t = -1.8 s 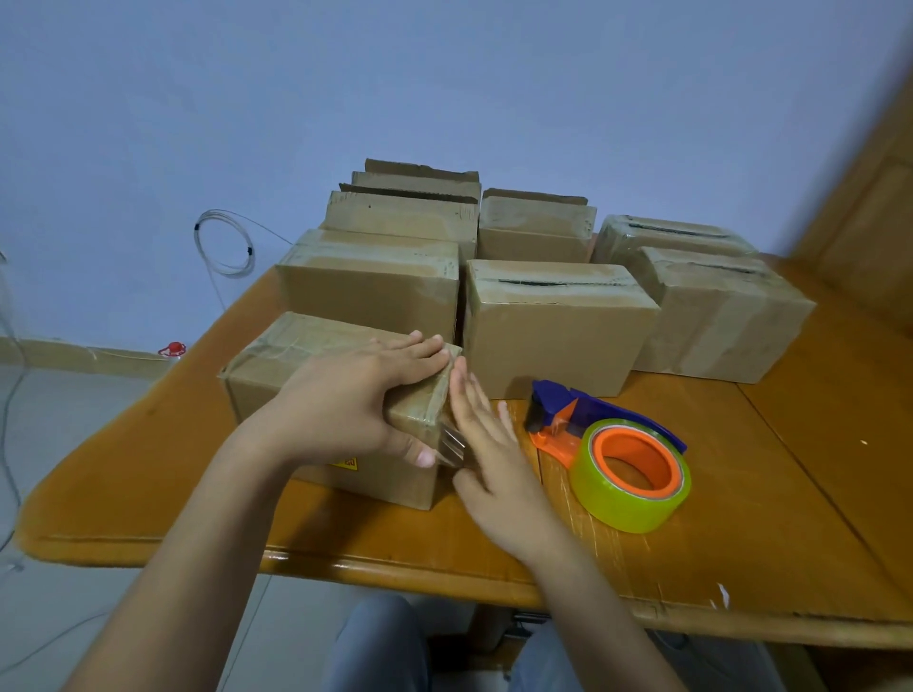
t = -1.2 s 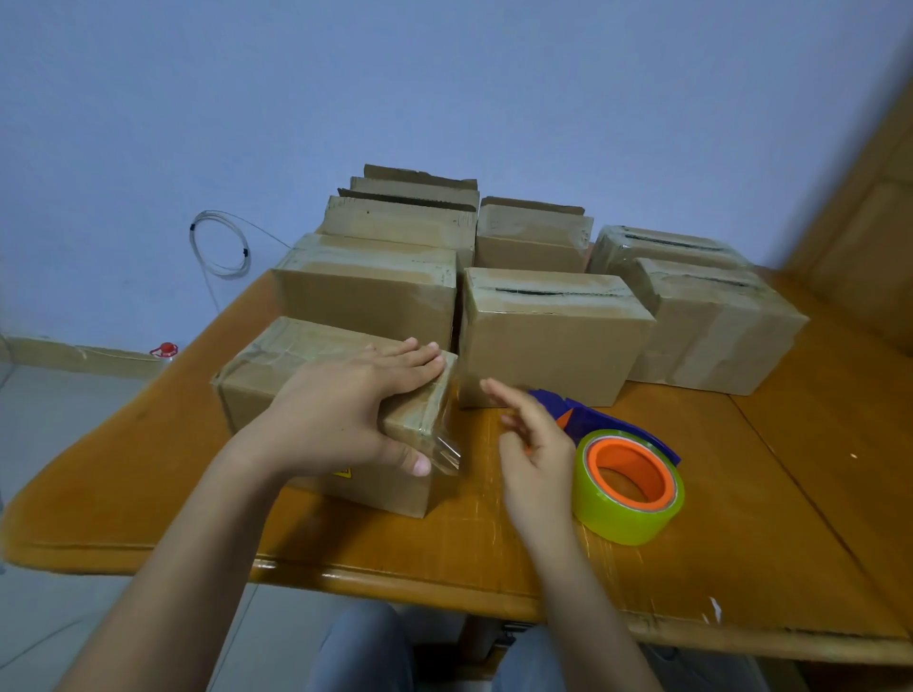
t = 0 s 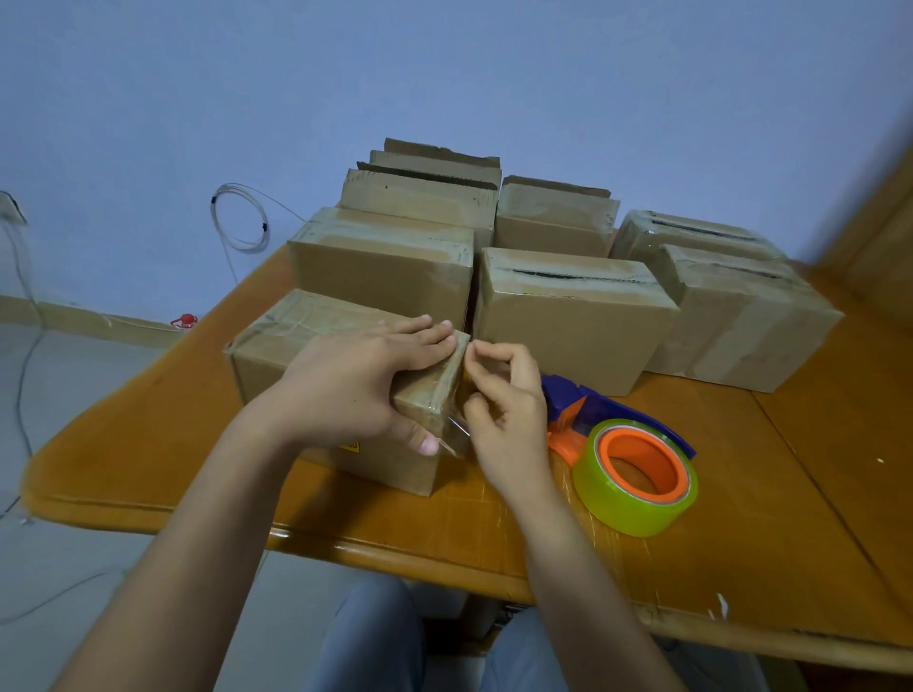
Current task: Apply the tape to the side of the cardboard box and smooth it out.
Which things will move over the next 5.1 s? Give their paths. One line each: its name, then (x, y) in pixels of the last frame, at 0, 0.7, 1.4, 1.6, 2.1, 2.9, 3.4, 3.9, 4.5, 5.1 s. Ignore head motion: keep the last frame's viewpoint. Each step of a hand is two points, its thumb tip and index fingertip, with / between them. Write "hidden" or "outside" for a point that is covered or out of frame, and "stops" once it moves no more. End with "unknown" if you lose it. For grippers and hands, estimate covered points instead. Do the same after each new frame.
cardboard box with white shipping label: (347, 394) (352, 391) (352, 392) (351, 391) (358, 388) (373, 392) (407, 439) (427, 450) (474, 422) (470, 423)
left hand: (457, 455)/(472, 324) (475, 428)/(471, 313) (473, 432)/(475, 315) (472, 433)/(476, 315) (466, 436)/(476, 322) (443, 452)/(483, 343) (427, 406)/(445, 410) (468, 428)/(474, 349) (522, 396)/(521, 329) (499, 412)/(518, 341)
right hand: (475, 387)/(459, 348) (469, 413)/(462, 404) (453, 396)/(493, 292) (455, 384)/(489, 301) (449, 400)/(448, 313) (455, 403)/(457, 314) (486, 434)/(469, 390) (466, 387)/(447, 337) (510, 365)/(494, 330) (626, 378)/(591, 324)

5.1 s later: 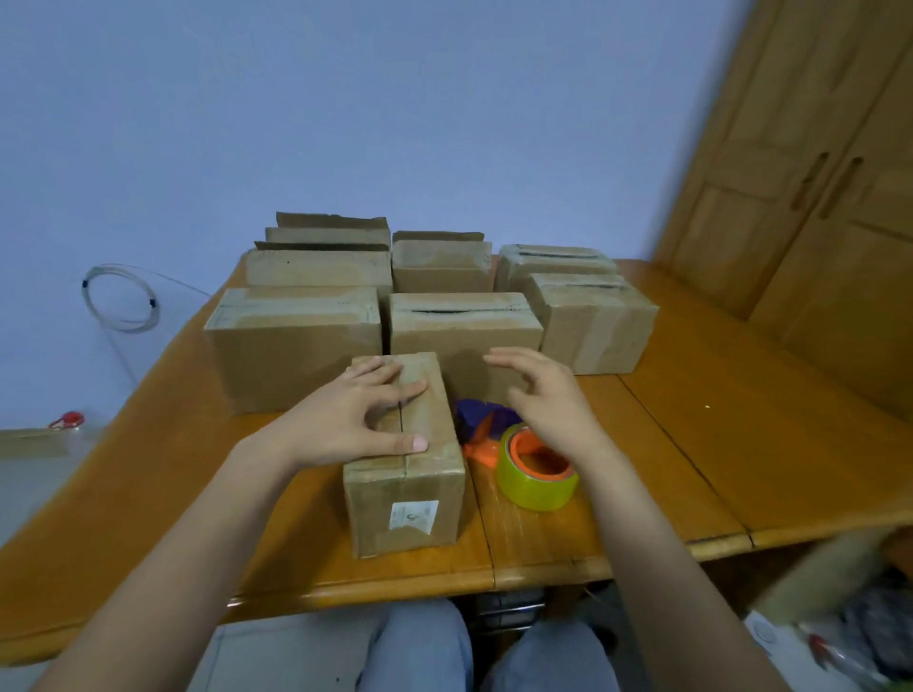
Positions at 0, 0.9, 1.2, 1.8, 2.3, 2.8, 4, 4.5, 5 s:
cardboard box with white shipping label: (402, 457) (476, 479) (468, 465) stops
blue and orange tape dispenser with yellow roll: (522, 455) (564, 358) (560, 335) (540, 325) (538, 330) (558, 321) (538, 325) (582, 336) (576, 342)
left hand: (423, 443)/(429, 380) (501, 456)/(484, 392) (490, 324)/(458, 276) (477, 271)/(471, 258) (472, 297)/(460, 293) (478, 313)/(458, 279) (462, 323)/(454, 328) (392, 345)/(389, 354) (375, 357)/(364, 361)
right hand: (515, 392)/(482, 356) (580, 338)/(540, 310) (572, 319)/(529, 288) (551, 323)/(517, 282) (549, 321)/(522, 285) (582, 305)/(544, 267) (556, 312)/(507, 271) (596, 349)/(564, 288) (596, 348)/(560, 296)

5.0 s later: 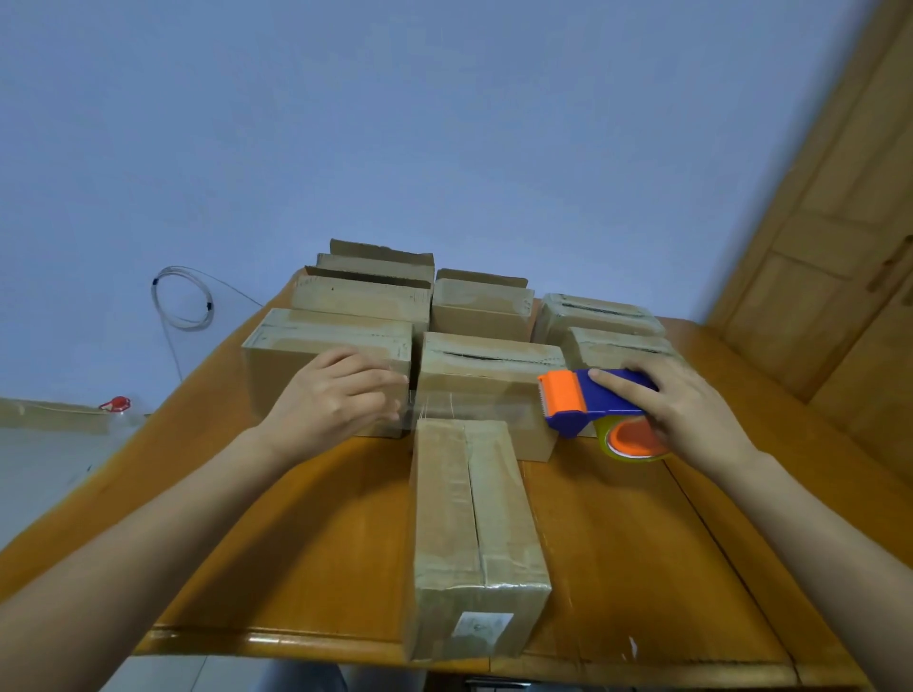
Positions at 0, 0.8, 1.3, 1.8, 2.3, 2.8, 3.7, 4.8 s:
cardboard box with white shipping label: (475, 542) (475, 542) (475, 542) (475, 542) (449, 558) (417, 553) (324, 508) (325, 508)
blue and orange tape dispenser with yellow roll: (611, 412) (599, 433) (567, 466) (569, 473) (562, 483) (557, 490) (494, 516) (505, 489)
left hand: (398, 400)/(387, 400) (401, 414)/(388, 419) (413, 442)/(404, 448) (392, 432)/(405, 425) (460, 464)/(439, 406) (437, 458)/(428, 418) (436, 448)/(428, 410) (439, 433)/(419, 411)
right hand: (632, 419)/(598, 360) (623, 445)/(589, 386) (587, 485)/(561, 421) (586, 492)/(562, 423) (580, 497)/(559, 432) (578, 512)/(560, 438) (511, 514)/(491, 440) (513, 465)/(473, 411)

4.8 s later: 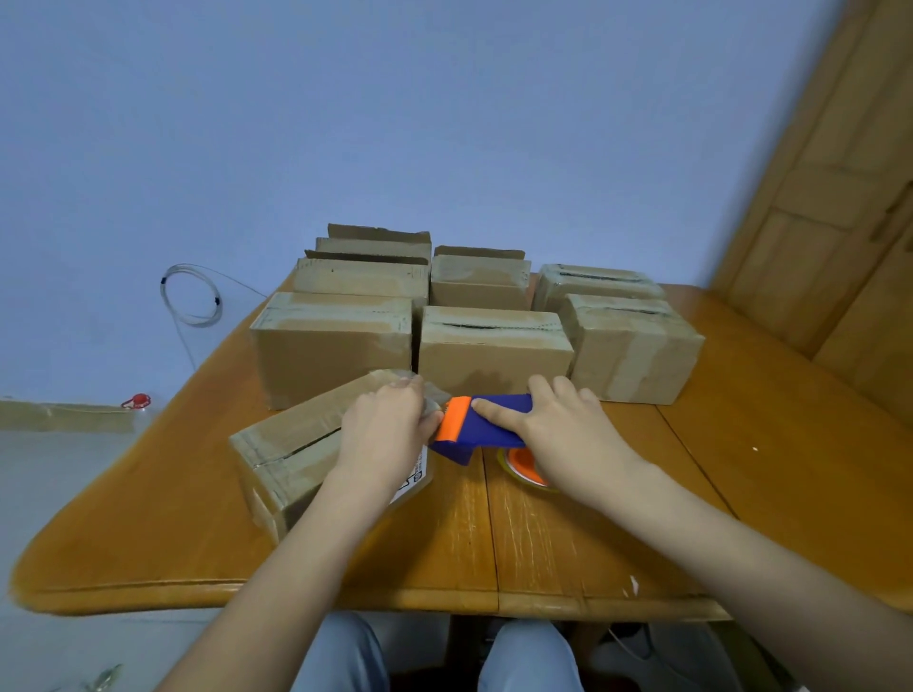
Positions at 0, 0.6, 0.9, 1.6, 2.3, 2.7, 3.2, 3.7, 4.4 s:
cardboard box with white shipping label: (335, 464) (331, 462) (316, 452) (315, 447) (314, 447) (315, 456) stops
blue and orange tape dispenser with yellow roll: (502, 438) (547, 456) (542, 460) stops
left hand: (440, 396)/(420, 378) (437, 409)/(426, 373) (408, 443)/(422, 380) (417, 452)/(406, 374) (415, 460)/(407, 380) (396, 478)/(406, 396) (394, 488)/(408, 403) (400, 485)/(409, 401) (386, 491)/(399, 421)
right hand: (512, 421)/(470, 372) (565, 432)/(531, 401) (543, 447)/(539, 430) (425, 451)/(409, 392) (433, 454)/(408, 424) (423, 409)/(423, 385) (421, 417)/(412, 411) (440, 447)/(422, 409) (443, 449)/(418, 444)

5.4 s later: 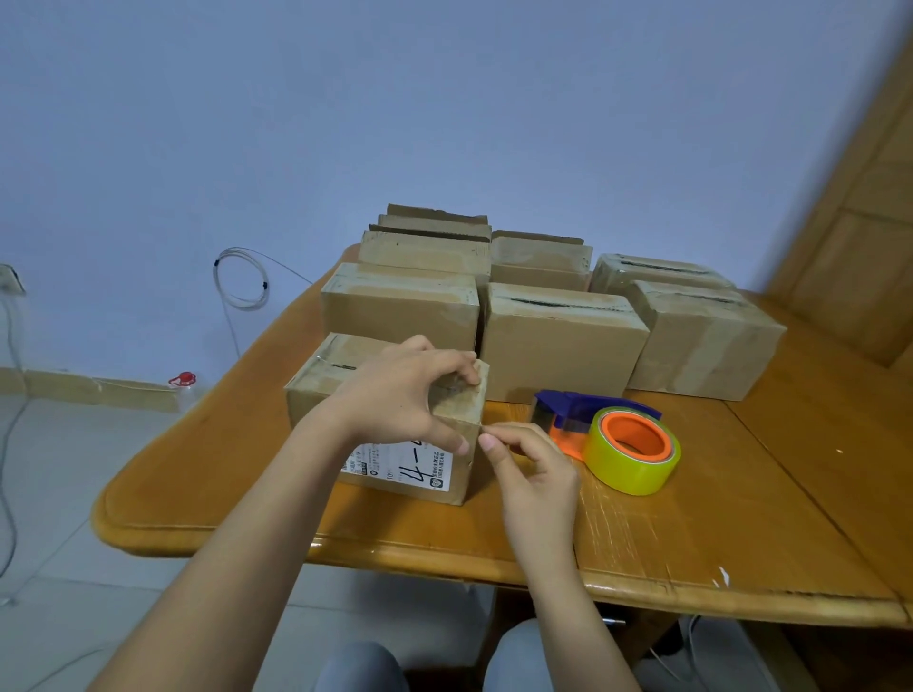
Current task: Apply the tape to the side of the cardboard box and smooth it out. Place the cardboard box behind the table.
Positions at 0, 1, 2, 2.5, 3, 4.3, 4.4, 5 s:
cardboard box with white shipping label: (387, 419) (365, 411) (367, 413) (378, 427) (487, 309) (590, 209) (584, 214) (578, 236)
left hand: (474, 449)/(480, 380) (475, 458)/(469, 397) (408, 441)/(427, 330) (409, 457)/(415, 342) (467, 339)/(479, 236) (579, 271)/(568, 217) (582, 274)/(568, 219) (580, 290)/(558, 249)
right hand: (484, 435)/(478, 434) (463, 440)/(465, 386) (410, 412)/(428, 334) (401, 425)/(425, 348) (486, 317)/(491, 233) (587, 262)/(573, 206) (586, 266)/(573, 209) (581, 291)/(565, 244)

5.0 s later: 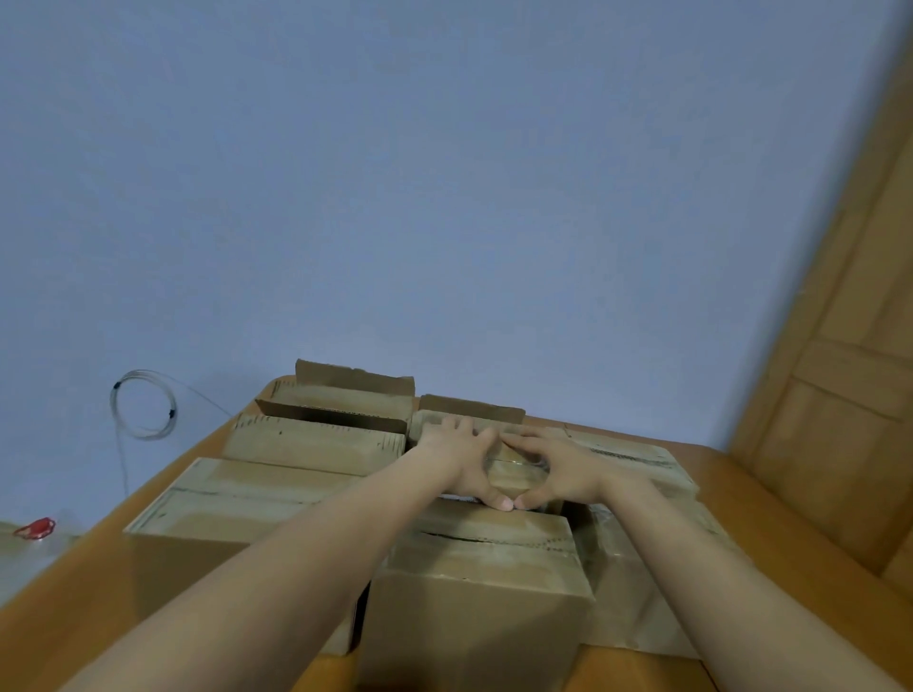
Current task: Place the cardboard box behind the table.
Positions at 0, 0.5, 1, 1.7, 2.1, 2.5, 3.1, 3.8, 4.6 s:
cardboard box with white shipping label: (492, 474) (457, 481) stops
plain cardboard box with loose flaps: (317, 448) (317, 448) (330, 453) (327, 452) (333, 451) (327, 454) (327, 459) (328, 425) (313, 487)
left hand: (510, 505)/(489, 437) (486, 461)/(478, 437) (323, 428)/(343, 423) (323, 466)/(342, 426) (330, 471)/(345, 417) (333, 477)/(342, 416) (334, 481)/(342, 418) (342, 444)/(354, 358) (350, 545)/(369, 302)
right hand: (511, 506)/(497, 433) (479, 474)/(469, 452) (386, 431)/(380, 393) (363, 476)/(351, 437) (339, 477)/(353, 424) (328, 490)/(353, 433) (329, 488)/(352, 428) (340, 445)/(366, 374) (340, 528)/(393, 333)

